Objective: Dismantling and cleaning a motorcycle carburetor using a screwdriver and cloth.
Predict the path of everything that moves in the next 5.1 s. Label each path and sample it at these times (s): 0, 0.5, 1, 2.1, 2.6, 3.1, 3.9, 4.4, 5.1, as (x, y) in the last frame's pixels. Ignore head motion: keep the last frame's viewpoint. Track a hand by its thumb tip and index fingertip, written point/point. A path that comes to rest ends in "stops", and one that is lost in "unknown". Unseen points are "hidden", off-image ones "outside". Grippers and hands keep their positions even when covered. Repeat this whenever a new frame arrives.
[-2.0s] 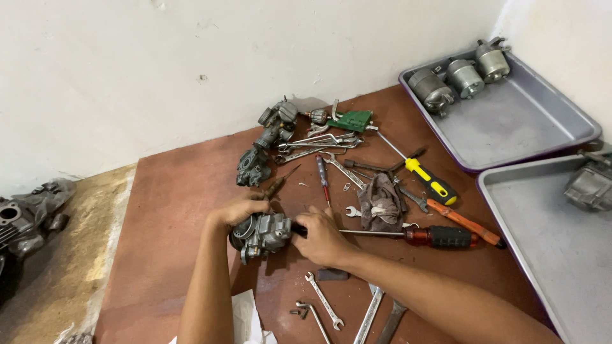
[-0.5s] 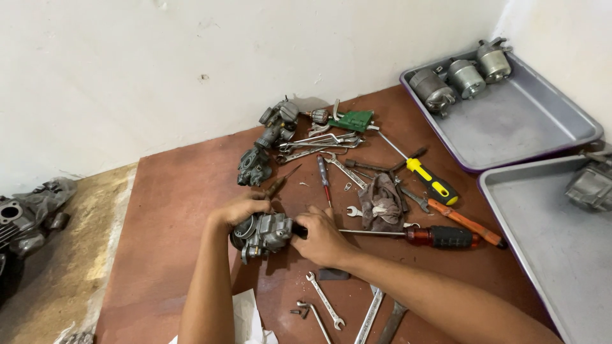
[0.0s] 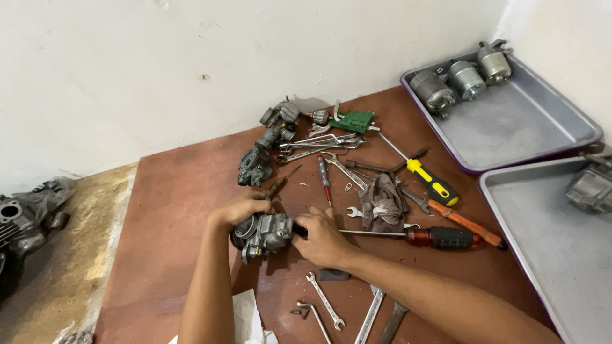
small bowl screw: hidden hidden hidden hidden hidden hidden (297, 267) (302, 316) (307, 317)
right hand: (292, 238)/(300, 239) (291, 237)/(299, 235) (293, 239)/(298, 236) (294, 238)/(301, 237) (294, 237)/(302, 235) (295, 238)/(301, 240) (302, 267)/(294, 262) (304, 315)/(306, 309) (308, 306)/(311, 305)

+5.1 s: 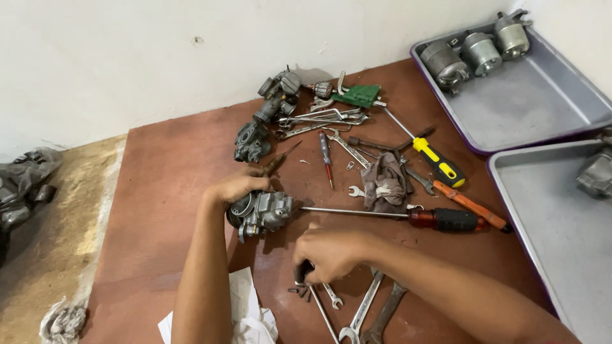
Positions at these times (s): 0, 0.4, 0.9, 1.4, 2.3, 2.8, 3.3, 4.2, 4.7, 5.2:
carburetor body with yellow floats: (251, 214) (251, 216) (252, 214) (254, 216) (255, 217) (256, 216) (257, 217) (208, 240) stops
gray metal float bowl: (279, 208) (279, 208) (282, 209) (308, 193) (314, 218) (317, 218) (320, 214) (315, 203) (305, 178) (294, 180)
left hand: (268, 187)/(269, 189) (269, 187)/(274, 191) (267, 178)/(276, 189) (266, 181)/(272, 190) (266, 182)/(272, 191) (266, 182)/(273, 189) (274, 182)/(282, 191) (238, 167)/(228, 170) (266, 170)/(251, 148) (285, 176)/(280, 177)
right hand: (309, 284)/(312, 283) (291, 229)/(290, 187) (277, 234)/(276, 191) (304, 218)/(301, 185) (338, 233)/(303, 193) (337, 235)/(303, 193) (344, 231)/(307, 196) (339, 226)/(305, 182) (308, 208)/(303, 154) (290, 204)/(298, 158)

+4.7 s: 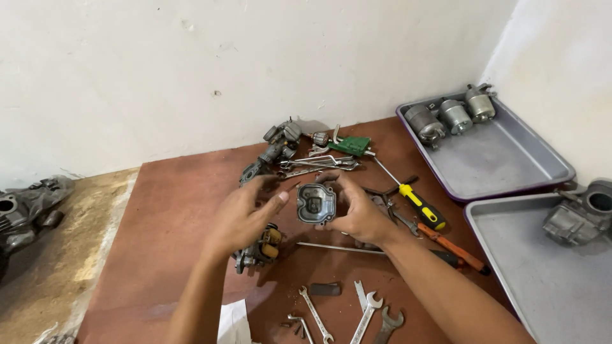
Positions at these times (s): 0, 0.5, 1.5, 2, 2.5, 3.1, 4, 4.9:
left hand: (285, 193)/(271, 177) (301, 200)/(294, 202) (309, 207)/(300, 208) (315, 218)/(300, 212) (312, 209)/(304, 211) (310, 207)/(301, 217) (306, 203)/(299, 214) (308, 205)/(300, 210)
right hand: (318, 229)/(316, 183) (302, 226)/(312, 186) (313, 199)/(318, 194) (312, 201)/(320, 196) (315, 201)/(320, 197) (322, 204)/(319, 200) (330, 201)/(318, 192) (318, 202)/(316, 199)

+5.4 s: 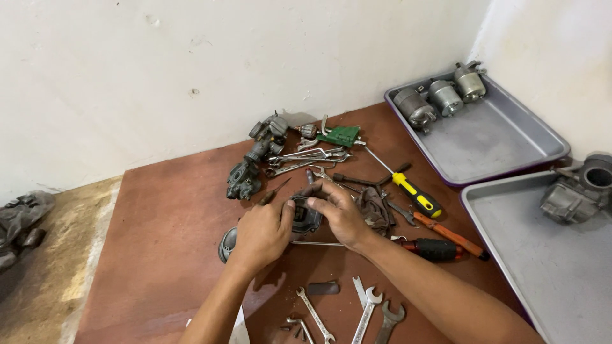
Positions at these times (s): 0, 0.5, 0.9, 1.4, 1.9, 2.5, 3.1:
gray metal float bowl: (304, 214) (294, 206) (292, 201) (301, 210) (303, 208) (298, 206) (298, 206)
left hand: (291, 203)/(286, 218) (278, 193)/(277, 211) (275, 184)/(271, 214) (243, 168)/(254, 185) (239, 168)/(253, 184) (231, 166)/(245, 179) (233, 166)/(245, 180)
right hand: (309, 202)/(304, 200) (312, 208)/(293, 190) (293, 229)/(294, 187) (306, 233)/(304, 193) (306, 230)/(308, 187) (296, 250)/(285, 223) (296, 260)/(289, 247)

